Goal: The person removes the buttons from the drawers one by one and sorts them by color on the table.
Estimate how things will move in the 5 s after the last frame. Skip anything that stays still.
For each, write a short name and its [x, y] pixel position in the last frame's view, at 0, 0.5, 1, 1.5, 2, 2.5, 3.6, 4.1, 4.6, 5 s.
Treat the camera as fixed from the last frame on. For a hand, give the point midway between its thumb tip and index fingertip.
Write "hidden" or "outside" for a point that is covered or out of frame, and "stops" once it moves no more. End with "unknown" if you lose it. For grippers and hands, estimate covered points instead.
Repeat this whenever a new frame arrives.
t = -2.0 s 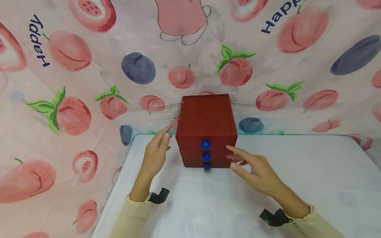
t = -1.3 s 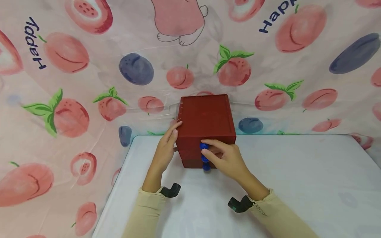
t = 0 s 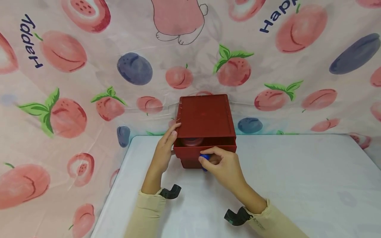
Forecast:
red drawer with blue knob: [205, 151] [205, 159] [205, 164] [205, 167] stops
blue button with white base: [192, 141] [192, 141] [192, 141] [192, 141] [192, 141] [192, 141] [186, 154] [187, 155] [186, 156] [191, 153]
right hand: [200, 157] [200, 167] [200, 175] [201, 181] [203, 181] [196, 149] [187, 153] [188, 154] [189, 155] [193, 154]

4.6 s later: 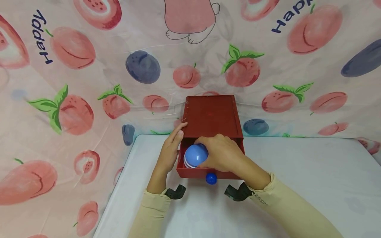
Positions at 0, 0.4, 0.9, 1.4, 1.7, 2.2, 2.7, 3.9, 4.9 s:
blue button with white base: [196, 156] [202, 153] [212, 147] [233, 137] [234, 136] [241, 136] [260, 133] [257, 153] [256, 159]
right hand: [196, 155] [200, 154] [211, 147] [231, 138] [233, 136] [240, 134] [258, 131] [256, 151] [254, 157]

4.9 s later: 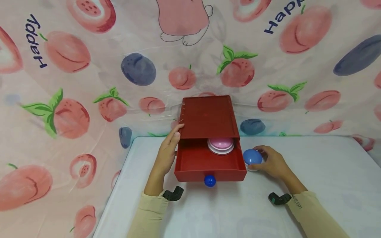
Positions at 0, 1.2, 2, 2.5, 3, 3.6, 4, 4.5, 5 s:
pink button with white base: [221, 144] [221, 144] [221, 144] [213, 144] [213, 145] [206, 151] [206, 153] [207, 155] [207, 158]
right hand: [251, 157] [250, 148] [225, 149] [215, 152] [211, 150] [210, 154] [207, 156] [208, 157] [209, 160]

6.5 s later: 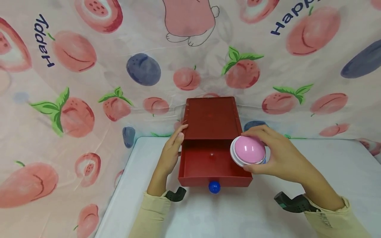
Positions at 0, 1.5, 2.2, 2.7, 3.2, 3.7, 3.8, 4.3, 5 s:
right hand: [242, 152] [260, 182] [258, 184] [257, 184] [257, 184] [258, 175] [258, 171] [250, 172] [236, 177]

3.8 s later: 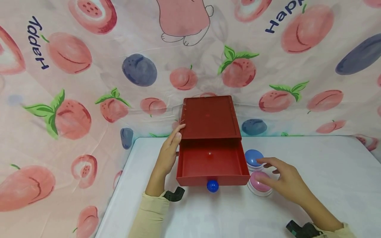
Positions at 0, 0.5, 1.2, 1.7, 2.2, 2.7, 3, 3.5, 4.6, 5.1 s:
red drawer with blue knob: [213, 172] [213, 172] [212, 171] [210, 159] [210, 155] [209, 154] [209, 155] [209, 153] [210, 145] [210, 145]
right hand: [256, 169] [247, 170] [233, 176] [229, 159] [229, 152] [204, 166] [205, 164] [206, 161] [206, 149] [208, 163]

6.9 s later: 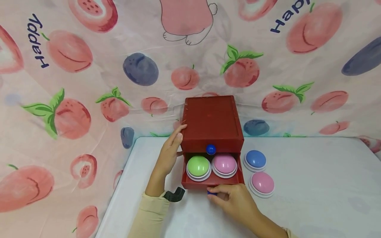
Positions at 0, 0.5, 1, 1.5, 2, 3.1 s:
right hand: [209, 194] [209, 197] [227, 169] [222, 167] [223, 171] [230, 166]

